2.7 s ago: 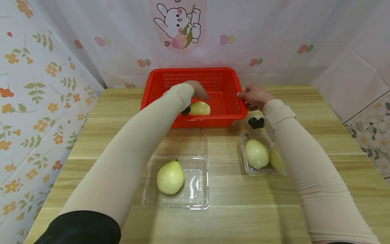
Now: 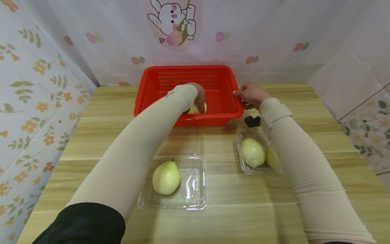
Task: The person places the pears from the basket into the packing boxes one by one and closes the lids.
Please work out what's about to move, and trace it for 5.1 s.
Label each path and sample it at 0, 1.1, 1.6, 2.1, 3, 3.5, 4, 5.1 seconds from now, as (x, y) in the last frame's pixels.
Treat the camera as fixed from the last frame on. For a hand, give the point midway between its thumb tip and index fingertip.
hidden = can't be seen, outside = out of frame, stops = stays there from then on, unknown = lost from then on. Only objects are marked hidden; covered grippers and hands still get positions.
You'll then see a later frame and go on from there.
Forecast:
pale yellow pear: (196, 108) (196, 100) (193, 97) (196, 96) (195, 103) (193, 112) (195, 129) (195, 171)
left hand: (204, 111) (207, 98) (203, 96) (204, 96) (202, 103) (200, 112) (202, 129) (201, 172)

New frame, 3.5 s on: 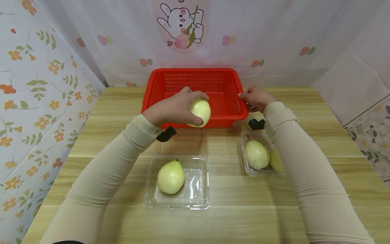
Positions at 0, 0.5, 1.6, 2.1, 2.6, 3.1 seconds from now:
pale yellow pear: (199, 113) (201, 129) (200, 170) (198, 176) (195, 179) (193, 178)
left hand: (206, 113) (208, 130) (206, 172) (204, 178) (200, 175) (189, 160)

